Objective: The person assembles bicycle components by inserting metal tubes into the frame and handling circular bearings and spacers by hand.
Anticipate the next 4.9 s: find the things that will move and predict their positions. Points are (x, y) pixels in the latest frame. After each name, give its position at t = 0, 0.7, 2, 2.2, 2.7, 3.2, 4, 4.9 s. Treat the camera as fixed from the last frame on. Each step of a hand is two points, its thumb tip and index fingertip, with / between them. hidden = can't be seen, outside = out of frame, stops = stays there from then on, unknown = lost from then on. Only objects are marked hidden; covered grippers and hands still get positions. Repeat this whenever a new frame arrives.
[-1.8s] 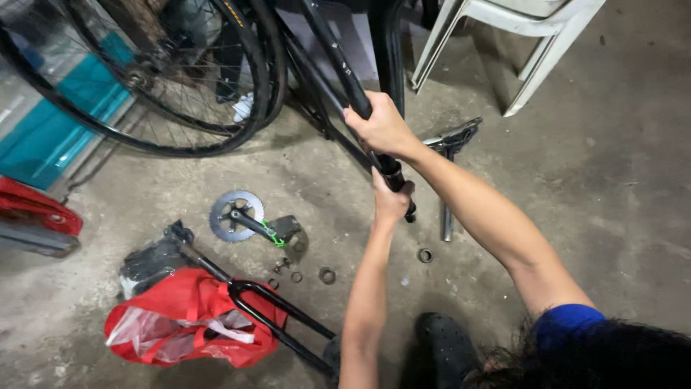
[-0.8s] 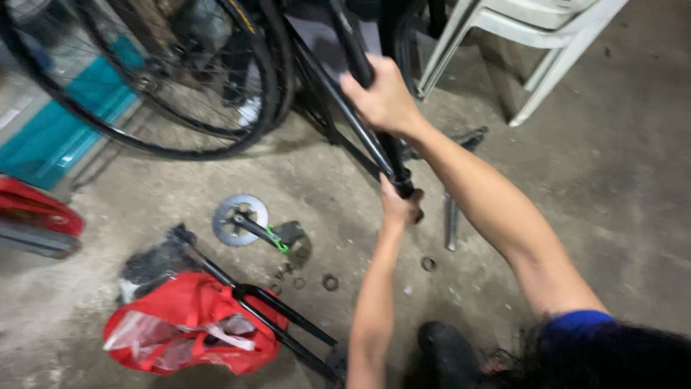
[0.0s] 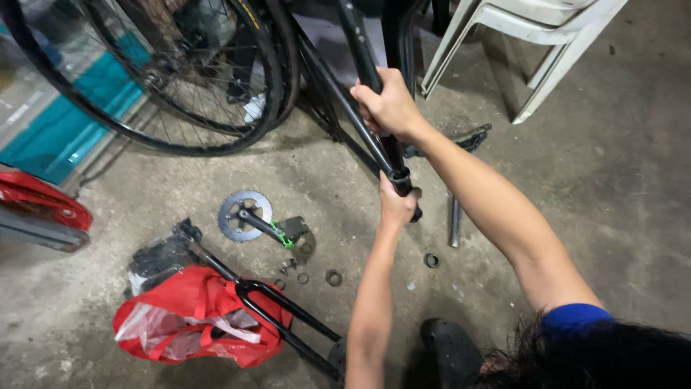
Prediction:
black metal handlebar tube: (374, 86) (367, 75) (375, 105) (374, 96) (366, 101) (379, 115) (369, 115) (354, 124)
black bicycle frame: (339, 95) (333, 101) (339, 100) (340, 100) (338, 100) (342, 97) (333, 100) (320, 99)
left hand: (417, 190)/(400, 169) (406, 198)/(389, 173) (412, 198)/(398, 174) (413, 198)/(398, 174) (406, 194)/(393, 178) (409, 201)/(397, 178) (400, 204)/(389, 185) (386, 198)/(376, 176)
right hand: (352, 90)/(359, 95) (347, 80)/(354, 85) (349, 114)/(355, 114) (347, 100)/(354, 101) (349, 119)/(356, 121) (354, 124)/(363, 125) (352, 130)/(360, 132) (344, 141)/(352, 143)

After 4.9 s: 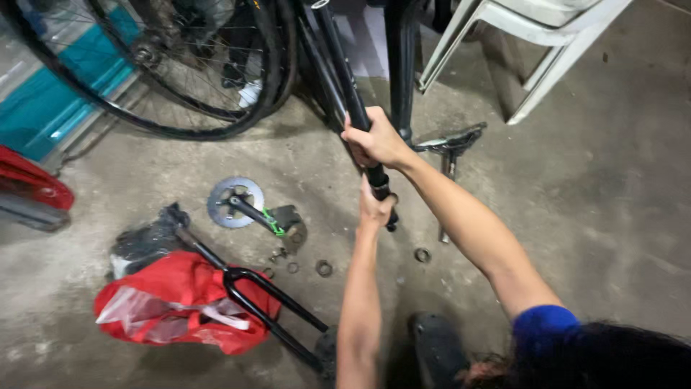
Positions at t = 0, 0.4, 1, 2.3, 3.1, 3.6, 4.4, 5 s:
black metal handlebar tube: (362, 121) (392, 53) (599, 124) (532, 171) (393, 62) (365, 56) (365, 99) (376, 115)
black bicycle frame: (330, 97) (365, 105) (345, 101) (351, 100) (359, 103) (353, 102) stops
left hand: (394, 195)/(385, 173) (428, 202)/(412, 179) (408, 199)/(394, 184) (398, 194)/(370, 169) (428, 181)/(416, 175) (420, 186)/(411, 180) (421, 185)/(411, 176) (413, 190)/(400, 172)
right hand: (352, 137)/(360, 139) (356, 32)/(365, 35) (617, 110)/(614, 111) (487, 171)/(492, 183) (356, 53)/(366, 62) (334, 40)/(345, 55) (346, 81)/(355, 68) (360, 120)/(365, 120)

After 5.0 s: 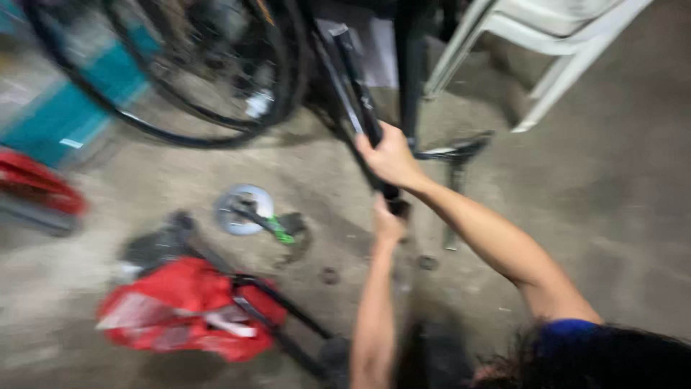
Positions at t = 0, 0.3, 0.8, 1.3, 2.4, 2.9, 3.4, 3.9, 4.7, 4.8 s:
black metal handlebar tube: (373, 130) (374, 129) (427, 65) (520, 206) (504, 291) (461, 307) stops
black bicycle frame: (343, 113) (345, 116) (346, 115) (348, 110) (354, 115) (355, 115) (363, 123) stops
left hand: (407, 202)/(393, 184) (407, 200)/(397, 188) (408, 205)/(398, 197) (413, 199)/(397, 190) (426, 198)/(390, 179) (421, 198)/(392, 173) (428, 193)/(399, 174) (429, 193)/(401, 175) (424, 196)/(392, 179) (424, 199)/(390, 180)
right hand: (356, 133)/(360, 134) (357, 127)/(365, 132) (392, 31)/(401, 42) (494, 203)/(501, 206) (478, 287)/(490, 279) (473, 275)/(480, 260) (383, 215)/(394, 224) (395, 181)/(416, 193) (418, 264)/(412, 238) (426, 272)/(423, 244)

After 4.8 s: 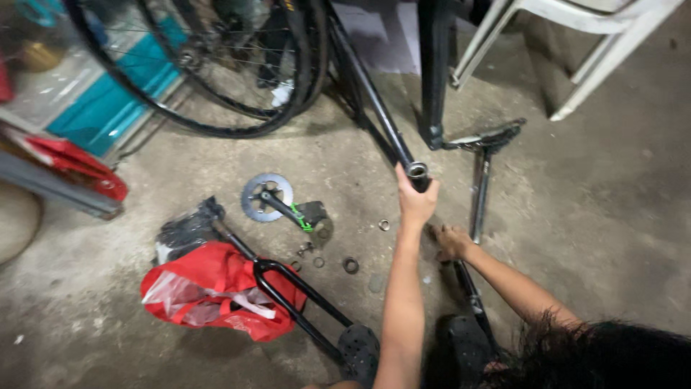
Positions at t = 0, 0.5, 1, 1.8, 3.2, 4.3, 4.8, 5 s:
black headset bearing cup: (446, 256) (446, 256) (443, 255) (433, 213) (429, 214) (431, 214) (446, 203) (462, 196)
right hand: (439, 255)/(437, 227) (448, 249)/(457, 236) (445, 264)/(438, 245) (433, 225)/(430, 204) (433, 214)/(423, 200) (436, 213)/(425, 201) (441, 218)/(441, 194) (455, 210)/(452, 186)

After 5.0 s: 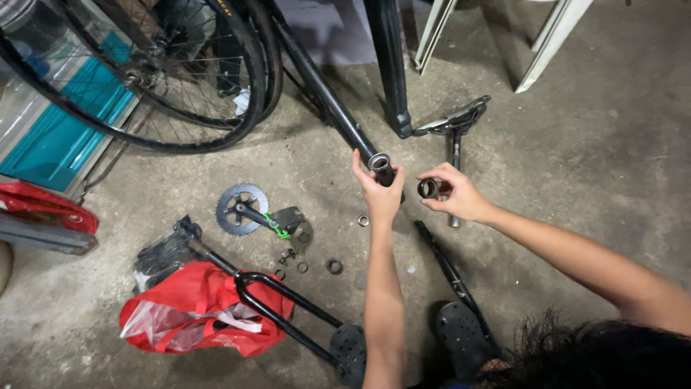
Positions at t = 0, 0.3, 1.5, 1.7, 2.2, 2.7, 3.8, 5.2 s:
black headset bearing cup: (429, 189) (443, 198) (444, 200) (441, 203) (429, 192) (413, 193) stops
left hand: (401, 168)/(355, 150) (398, 163)/(354, 146) (412, 149)/(357, 128) (415, 149)/(357, 128) (389, 166)/(358, 151) (397, 178)/(386, 162) (402, 188)/(387, 163) (401, 187)/(386, 163)
right hand: (426, 203)/(420, 179) (439, 212)/(434, 187) (436, 215)/(435, 187) (435, 217)/(433, 190) (433, 193)/(421, 183) (419, 189)/(408, 176) (421, 185)/(406, 177) (422, 183)/(405, 180)

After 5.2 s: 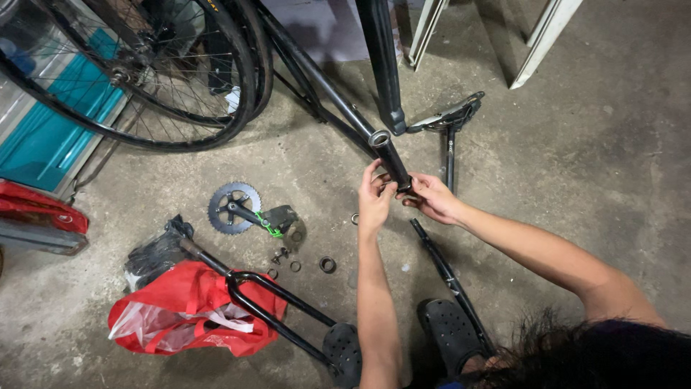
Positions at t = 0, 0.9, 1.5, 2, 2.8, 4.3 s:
black headset bearing cup: (405, 190) (405, 190) (406, 192) (405, 194) (393, 193) (397, 211)
thin metal bearing ring: hidden hidden hidden hidden (411, 198) (430, 229)
left hand: (396, 185)/(381, 160) (375, 181)/(369, 166) (394, 193)/(397, 186) (394, 193)/(398, 183) (380, 194)/(388, 185) (388, 209)/(393, 204)
right hand: (417, 180)/(400, 177) (417, 180)/(396, 176) (401, 205)/(413, 182) (406, 204)/(408, 194) (414, 198)/(414, 195) (425, 228)/(424, 229)

